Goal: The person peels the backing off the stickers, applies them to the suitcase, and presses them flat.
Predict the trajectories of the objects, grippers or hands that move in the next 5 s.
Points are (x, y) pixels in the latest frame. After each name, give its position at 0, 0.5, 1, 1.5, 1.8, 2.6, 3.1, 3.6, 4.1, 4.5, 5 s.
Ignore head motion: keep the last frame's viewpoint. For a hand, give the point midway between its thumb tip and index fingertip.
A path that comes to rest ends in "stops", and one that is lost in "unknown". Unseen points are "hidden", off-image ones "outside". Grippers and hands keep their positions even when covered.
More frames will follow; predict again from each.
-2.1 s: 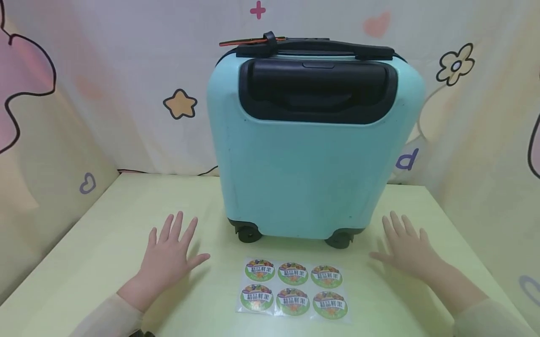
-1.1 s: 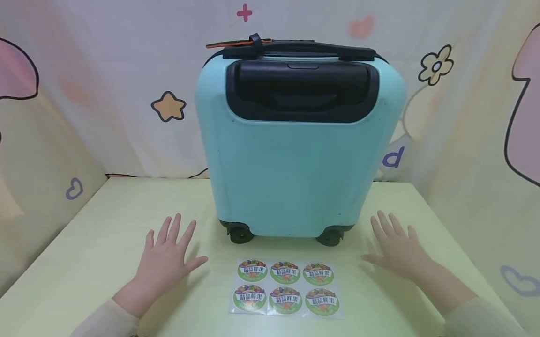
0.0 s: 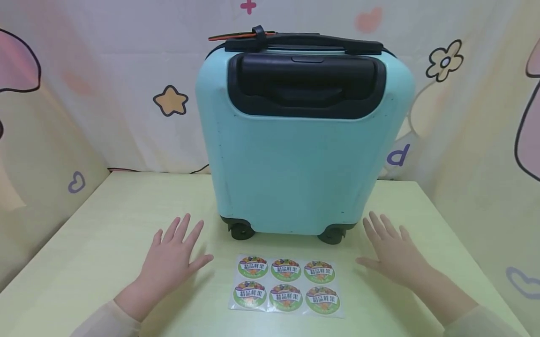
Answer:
oval fruit sticker: (252, 267) (252, 267) (252, 267) (252, 267) (252, 267) (257, 266) (256, 262) (263, 262) stops
left hand: (214, 235) (223, 245) (238, 254) (240, 262) (241, 264) (247, 262) (248, 248) (254, 260) (259, 261) stops
right hand: (357, 235) (349, 240) (334, 242) (316, 255) (308, 262) (305, 271) (306, 271) (283, 262) (263, 267) stops

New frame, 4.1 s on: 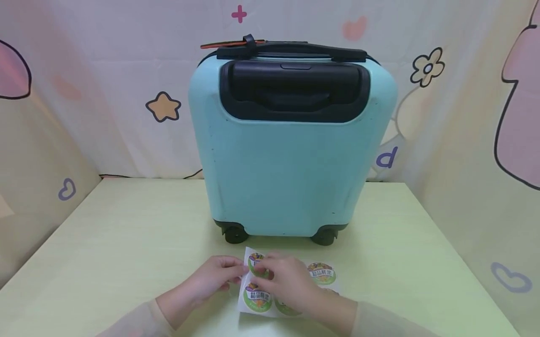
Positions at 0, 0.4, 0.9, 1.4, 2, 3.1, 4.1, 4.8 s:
oval fruit sticker: (259, 264) (260, 266) (259, 266) (262, 265) (268, 265) (271, 253) (263, 243) (270, 230)
left hand: (253, 263) (255, 265) (255, 264) (254, 265) (247, 268) (239, 268) (264, 245) (266, 242)
right hand: (257, 269) (256, 268) (256, 267) (260, 268) (265, 260) (284, 247) (274, 241) (271, 241)

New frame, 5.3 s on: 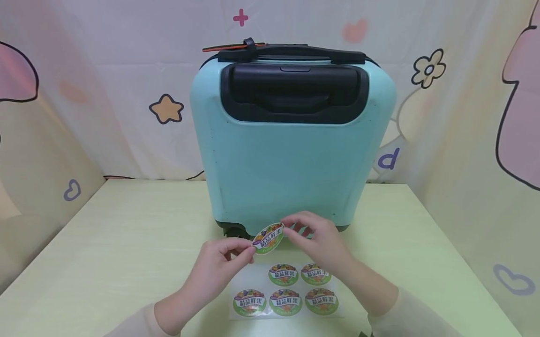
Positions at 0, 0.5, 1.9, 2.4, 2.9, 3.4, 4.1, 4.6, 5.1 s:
oval fruit sticker: (268, 239) (262, 226) (244, 159) (239, 153) (234, 151) (232, 149) stops
left hand: (259, 244) (250, 228) (210, 144) (212, 135) (214, 132) (212, 130) (212, 130) (215, 131) (214, 137)
right hand: (284, 225) (283, 222) (268, 164) (262, 159) (257, 157) stops

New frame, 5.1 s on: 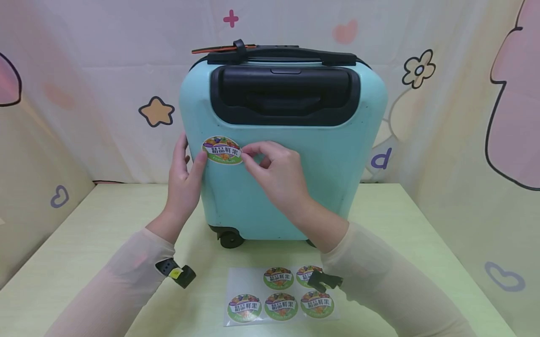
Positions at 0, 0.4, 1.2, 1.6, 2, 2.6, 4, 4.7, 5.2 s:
left hand: (205, 140) (208, 152) (218, 160) (223, 176) (220, 161) (224, 165) unknown

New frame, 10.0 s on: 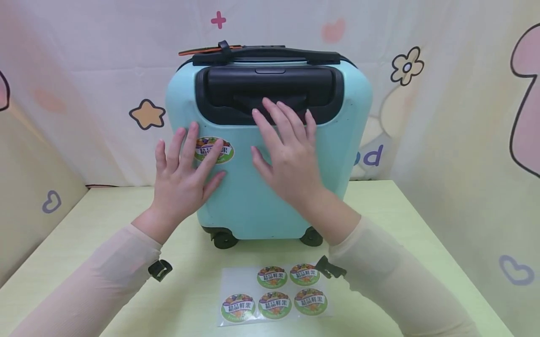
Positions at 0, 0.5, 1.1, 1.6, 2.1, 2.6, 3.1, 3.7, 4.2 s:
left hand: (229, 158) (229, 155) (233, 160) (239, 177) (237, 158) (249, 168) (252, 180) (252, 194) (248, 208)

